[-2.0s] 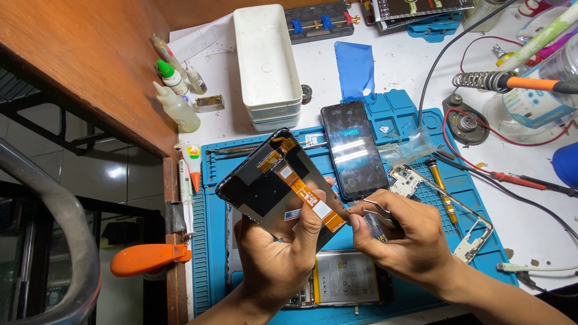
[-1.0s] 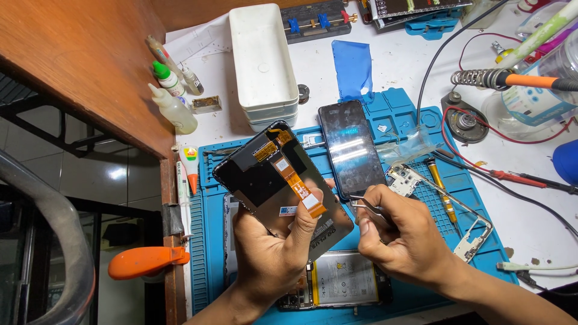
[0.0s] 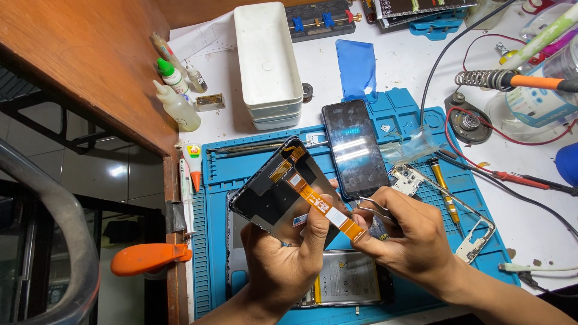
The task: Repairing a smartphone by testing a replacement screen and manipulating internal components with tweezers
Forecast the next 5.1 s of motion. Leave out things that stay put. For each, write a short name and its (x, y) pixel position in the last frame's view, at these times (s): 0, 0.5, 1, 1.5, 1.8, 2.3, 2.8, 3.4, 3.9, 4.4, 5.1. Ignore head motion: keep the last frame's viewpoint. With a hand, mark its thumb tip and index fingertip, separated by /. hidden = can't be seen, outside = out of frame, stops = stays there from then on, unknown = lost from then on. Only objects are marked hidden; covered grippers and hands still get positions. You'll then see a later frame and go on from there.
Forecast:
black replacement phone screen with orange flex cable: (287, 198) (291, 194) (282, 185) (282, 187) (280, 183) (279, 183) (278, 180) (279, 180) (280, 180) (283, 181) (284, 183)
left hand: (322, 208)/(332, 202) (325, 207)/(327, 191) (309, 197)/(315, 188) (313, 194)/(318, 185) (310, 187)/(312, 182) (313, 190)/(311, 175) (309, 194)/(307, 179) (312, 186)/(306, 171) (314, 190)/(307, 178) (313, 183)/(311, 173) (310, 181)/(307, 168)
right hand: (351, 223)/(364, 217) (363, 224)/(364, 221) (355, 220)/(374, 225) (376, 211)/(372, 220) (372, 210)/(369, 223) (353, 218)/(353, 222) (351, 216)/(354, 217) (351, 220)/(351, 223) (350, 218)/(351, 224) (357, 225)/(352, 226) (356, 214)/(357, 226)

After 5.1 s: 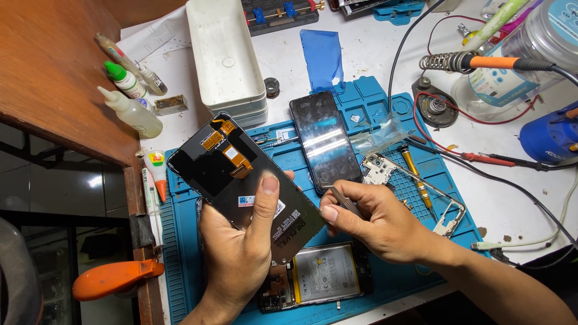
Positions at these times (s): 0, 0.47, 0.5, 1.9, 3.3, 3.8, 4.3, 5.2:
black replacement phone screen with orange flex cable: (246, 186) (243, 187) (243, 188) (245, 191) (247, 195) (256, 195) (250, 193) (278, 201)
curved metal tweezers: (348, 204) (350, 203) (349, 204) (353, 205) (353, 205) (353, 207) (354, 208) (361, 209)
left hand: (272, 182)/(270, 168) (268, 183)/(257, 165) (269, 183)/(258, 165) (277, 190)/(272, 177) (281, 193)/(276, 182) (281, 190)/(286, 184) (277, 189)/(275, 177) (311, 209)/(306, 214)
right hand: (326, 210)/(329, 221) (328, 221)/(329, 221) (328, 220)/(329, 220) (332, 218)/(331, 222) (332, 220)/(331, 225) (333, 211)/(340, 233) (333, 227)/(338, 232) (334, 214)/(355, 235)

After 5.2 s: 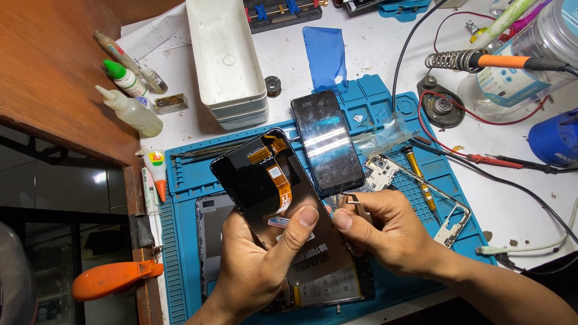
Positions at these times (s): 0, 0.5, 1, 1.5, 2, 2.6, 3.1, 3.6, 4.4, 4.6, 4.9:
black replacement phone screen with orange flex cable: (278, 203) (263, 190) (256, 189) (250, 192) (252, 195) (239, 193) (240, 191) (236, 188) (244, 199) (242, 199) (248, 199)
curved metal tweezers: (363, 212) (369, 211) (367, 214) (365, 212) (355, 211) (358, 210) (374, 220) (375, 224) (365, 219) (364, 219) (360, 220)
left hand: (311, 212)/(306, 217) (281, 186)/(290, 175) (289, 197)/(290, 195) (290, 200)/(290, 216) (297, 209)/(294, 216) (285, 200)/(272, 213) (274, 203)/(273, 207) (272, 197)/(271, 204) (291, 210)/(276, 202) (290, 210)/(272, 200) (294, 213)/(271, 191)
right hand: (335, 217)/(357, 238) (344, 234)/(333, 232) (333, 233)/(338, 236) (335, 232)/(340, 234) (338, 228)/(349, 228) (343, 223)/(348, 224) (347, 222)/(346, 232) (335, 238)/(334, 232) (336, 233)/(343, 237) (337, 232)/(344, 237) (342, 232)/(344, 233)

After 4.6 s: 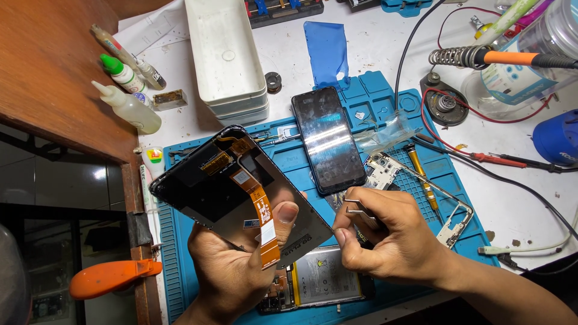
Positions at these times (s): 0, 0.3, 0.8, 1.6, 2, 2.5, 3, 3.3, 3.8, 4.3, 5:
black replacement phone screen with orange flex cable: (243, 198) (249, 197) (251, 195) (272, 197) (272, 197) (263, 193) (221, 181) (205, 177) stops
curved metal tweezers: (367, 218) (362, 219) (356, 217) (362, 222) (363, 226) (369, 210) (350, 200) (338, 208) (335, 213) (334, 217) (331, 212)
left hand: (291, 209)/(273, 199) (296, 212)/(272, 189) (300, 205)/(293, 210) (285, 185)/(288, 172) (286, 185)/(289, 180) (269, 175)/(275, 169) (227, 169)/(215, 143) (226, 171)/(198, 142) (226, 172)/(204, 149) (232, 174)/(215, 155) (231, 169)/(210, 144)
right hand: (339, 231)/(346, 236) (344, 231)/(346, 232) (347, 234)/(346, 231) (354, 237)/(360, 242) (354, 233)/(359, 247) (373, 234)/(353, 200) (363, 202)/(364, 192) (353, 209)/(350, 199) (353, 213)/(348, 201) (358, 216)/(345, 205) (353, 214)/(340, 203)

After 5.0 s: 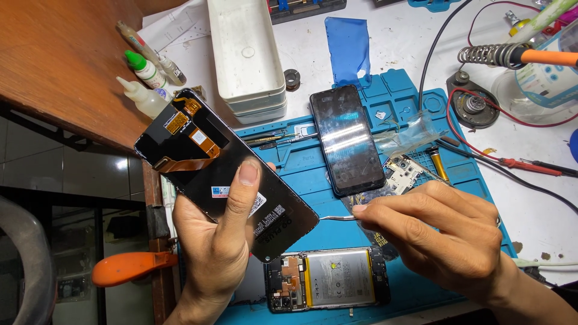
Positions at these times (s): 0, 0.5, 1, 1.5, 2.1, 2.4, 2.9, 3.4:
curved metal tweezers: (350, 218) (350, 218) (348, 221) (348, 231) (355, 241) (358, 232) (357, 225) (359, 232)
left hand: (250, 170)/(230, 143) (247, 174)/(235, 151) (242, 173)/(224, 148) (242, 174)/(228, 151) (253, 179)/(235, 156) (249, 181)/(231, 156) (246, 181)/(237, 159) (255, 181)/(250, 168)
right hand: (373, 220)/(360, 208) (366, 225)/(354, 213) (363, 230)/(350, 220) (364, 233)/(344, 229) (366, 232)/(350, 252) (372, 228)/(348, 234) (372, 222)/(362, 212) (403, 218)/(367, 221)

